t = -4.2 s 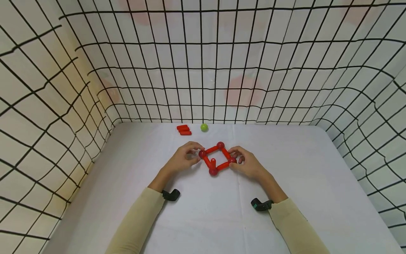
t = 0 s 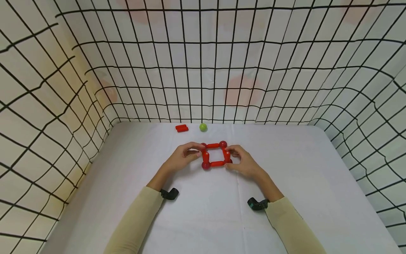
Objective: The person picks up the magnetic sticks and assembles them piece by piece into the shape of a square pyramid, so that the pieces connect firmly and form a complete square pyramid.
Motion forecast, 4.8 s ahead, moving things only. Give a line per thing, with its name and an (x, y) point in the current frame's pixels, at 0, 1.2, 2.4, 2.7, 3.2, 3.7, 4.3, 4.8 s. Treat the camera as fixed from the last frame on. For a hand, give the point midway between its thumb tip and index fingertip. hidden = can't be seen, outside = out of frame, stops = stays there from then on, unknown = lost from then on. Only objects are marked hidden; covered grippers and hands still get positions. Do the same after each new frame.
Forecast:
red magnetic stick: (207, 159) (227, 160) (227, 160) (227, 160) (227, 160) (227, 160) (231, 152) (230, 144)
red magnetic stick: (183, 130) (183, 130) (183, 137) (191, 139) (203, 152) (206, 158) (214, 165) (226, 162)
left hand: (205, 152) (209, 160) (188, 137) (195, 140) (205, 152) (209, 157) (207, 156) (211, 164)

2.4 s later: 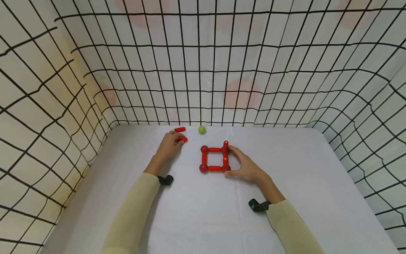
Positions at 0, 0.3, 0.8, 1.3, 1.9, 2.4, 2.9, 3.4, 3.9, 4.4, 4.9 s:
red magnetic stick: (226, 162) (226, 162) (226, 162) (226, 162) (230, 154) (228, 146) stops
red magnetic stick: (182, 140) (189, 142) (202, 155) (205, 161) (213, 167) (224, 164) stops
red magnetic stick: (180, 129) (180, 129) (180, 129) (180, 129) (180, 129) (180, 129) (180, 129) (180, 129) (181, 130) (181, 136) (192, 141)
left hand: (187, 139) (194, 143) (204, 154) (208, 159) (206, 158) (210, 166) (204, 152) (190, 132) (185, 131) (186, 136) (197, 143)

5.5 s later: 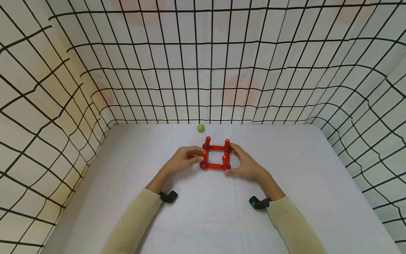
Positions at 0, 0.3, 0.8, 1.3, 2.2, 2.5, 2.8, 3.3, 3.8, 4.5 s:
red magnetic stick: (227, 143) (227, 143) (227, 143) (227, 143) (227, 144) (224, 146) (223, 148) stops
left hand: (207, 156) (209, 159) (211, 158) (214, 157) (212, 149) (213, 151) (215, 154) (216, 155) (210, 142) (207, 129)

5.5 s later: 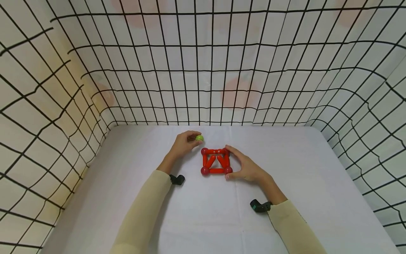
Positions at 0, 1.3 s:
green magnetic ball: (199, 138) (216, 152)
left hand: (205, 138) (220, 152)

